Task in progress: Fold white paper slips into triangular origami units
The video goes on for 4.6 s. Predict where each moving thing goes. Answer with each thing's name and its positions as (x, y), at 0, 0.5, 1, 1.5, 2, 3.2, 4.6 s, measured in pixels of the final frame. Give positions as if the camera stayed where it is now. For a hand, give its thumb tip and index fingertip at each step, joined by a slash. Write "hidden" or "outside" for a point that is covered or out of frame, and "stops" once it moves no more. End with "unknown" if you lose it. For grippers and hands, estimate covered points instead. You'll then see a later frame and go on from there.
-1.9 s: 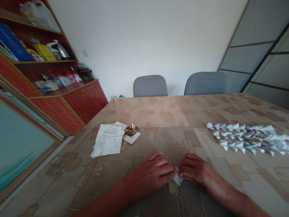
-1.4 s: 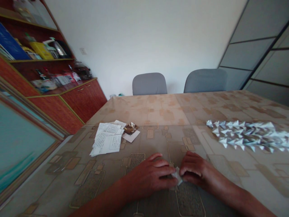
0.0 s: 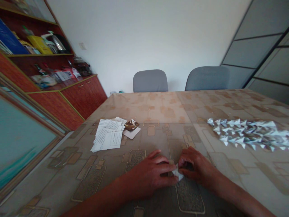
small folded white paper: (178, 173) (178, 173) (177, 172) (177, 172) (177, 171) (175, 164) (176, 167)
left hand: (172, 182)/(178, 181) (174, 184)/(181, 181) (174, 184)/(180, 180) (174, 184)/(181, 180) (174, 185)/(180, 181) (170, 167)/(170, 173) (172, 168)/(171, 171)
right hand: (181, 168)/(180, 171) (182, 167)/(180, 168) (184, 168)/(178, 164) (183, 169)/(178, 165) (184, 169)/(179, 165) (178, 163)/(178, 165) (178, 165)/(180, 173)

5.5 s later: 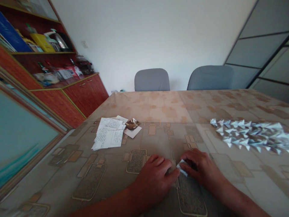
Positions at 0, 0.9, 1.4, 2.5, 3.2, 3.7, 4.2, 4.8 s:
left hand: (176, 178)/(178, 172) (175, 168)/(174, 173) (177, 169)/(176, 174) (177, 171)/(175, 169) (177, 168)/(176, 168) (178, 168)/(177, 168) (175, 167)/(176, 165) (172, 165)/(176, 164)
right hand: (182, 163)/(182, 166) (183, 162)/(182, 154) (181, 167)/(180, 159) (186, 167)/(183, 171) (187, 169)/(184, 173) (188, 171)/(185, 173) (187, 169)/(184, 173) (188, 171)/(184, 171)

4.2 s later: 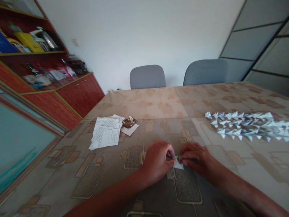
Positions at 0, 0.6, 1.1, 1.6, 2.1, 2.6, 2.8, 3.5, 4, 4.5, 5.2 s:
small folded white paper: (178, 163) (176, 162) (177, 163) (178, 163) (177, 163) (176, 163) (177, 165) (177, 165) (176, 153) (174, 152) (176, 159)
left hand: (172, 160)/(173, 159) (170, 159)/(173, 157) (171, 160)/(174, 160) (172, 160)/(175, 161) (171, 162)/(170, 160) (172, 163)/(170, 156) (170, 162)/(172, 160) (173, 162)/(173, 159) (172, 156)/(169, 160) (174, 150)/(172, 156) (176, 166)/(175, 164)
right hand: (183, 161)/(180, 166) (185, 164)/(181, 164) (182, 169)/(178, 172) (183, 174)/(178, 175) (180, 159)/(177, 159) (181, 160)/(177, 160) (181, 161)/(177, 160) (178, 160)/(180, 165) (177, 157)/(180, 163) (179, 154)/(182, 161) (178, 161)/(183, 168)

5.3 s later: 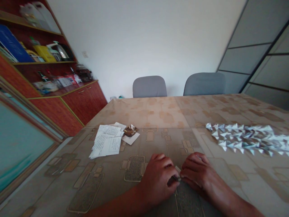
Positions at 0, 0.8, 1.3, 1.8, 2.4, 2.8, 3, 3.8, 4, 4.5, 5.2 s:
left hand: (178, 183)/(177, 179) (175, 176)/(175, 176) (174, 177)/(173, 177) (175, 177)/(176, 174) (176, 178)/(179, 175) (178, 178)/(177, 175) (177, 176)/(176, 176) (175, 176)/(175, 175) (175, 175)/(175, 175) (181, 179)/(181, 178) (173, 180)/(174, 184)
right hand: (178, 175)/(186, 184) (183, 173)/(184, 175) (185, 173)/(184, 175) (184, 172)/(183, 171) (189, 171)/(187, 173) (186, 173)/(184, 176) (186, 172)/(183, 175) (186, 173)/(184, 173) (186, 173)/(184, 173) (186, 171)/(185, 173) (185, 171)/(184, 172)

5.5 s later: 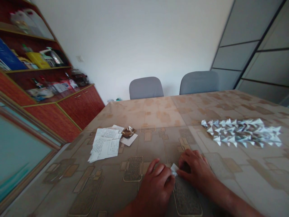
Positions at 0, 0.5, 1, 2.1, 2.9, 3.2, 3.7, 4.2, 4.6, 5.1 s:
small folded white paper: (174, 170) (174, 170) (172, 160) (171, 178) stops
left hand: (172, 179)/(173, 182) (171, 178)/(173, 182) (171, 166)/(171, 167) (167, 179)/(170, 182) (163, 189)/(169, 185) (163, 189)/(169, 186) (164, 191)/(172, 186) stops
right hand: (182, 170)/(181, 170) (178, 166)/(177, 167) (176, 161)/(179, 167) (173, 182)/(176, 185) (176, 174)/(177, 178) (177, 174)/(177, 177) (178, 174)/(177, 177) (180, 172)/(175, 172) (180, 173)/(175, 171) (176, 175)/(173, 172)

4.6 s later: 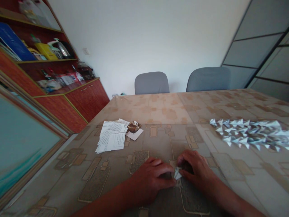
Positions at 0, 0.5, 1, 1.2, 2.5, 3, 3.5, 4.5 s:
small folded white paper: (177, 174) (177, 174) (177, 173) (176, 173) (176, 174) (176, 173) (176, 168) (179, 163)
left hand: (171, 187)/(176, 185) (171, 186)/(176, 183) (171, 186)/(175, 183) (170, 185)/(175, 183) (173, 186)/(174, 183) (173, 184)/(175, 182) (168, 168)/(169, 166) (175, 165)/(175, 171)
right hand: (185, 170)/(180, 168) (182, 172)/(179, 168) (183, 172)/(179, 168) (182, 173)/(178, 167) (182, 172)/(178, 168) (183, 170)/(180, 168) (179, 165)/(184, 169) (185, 159)/(182, 165)

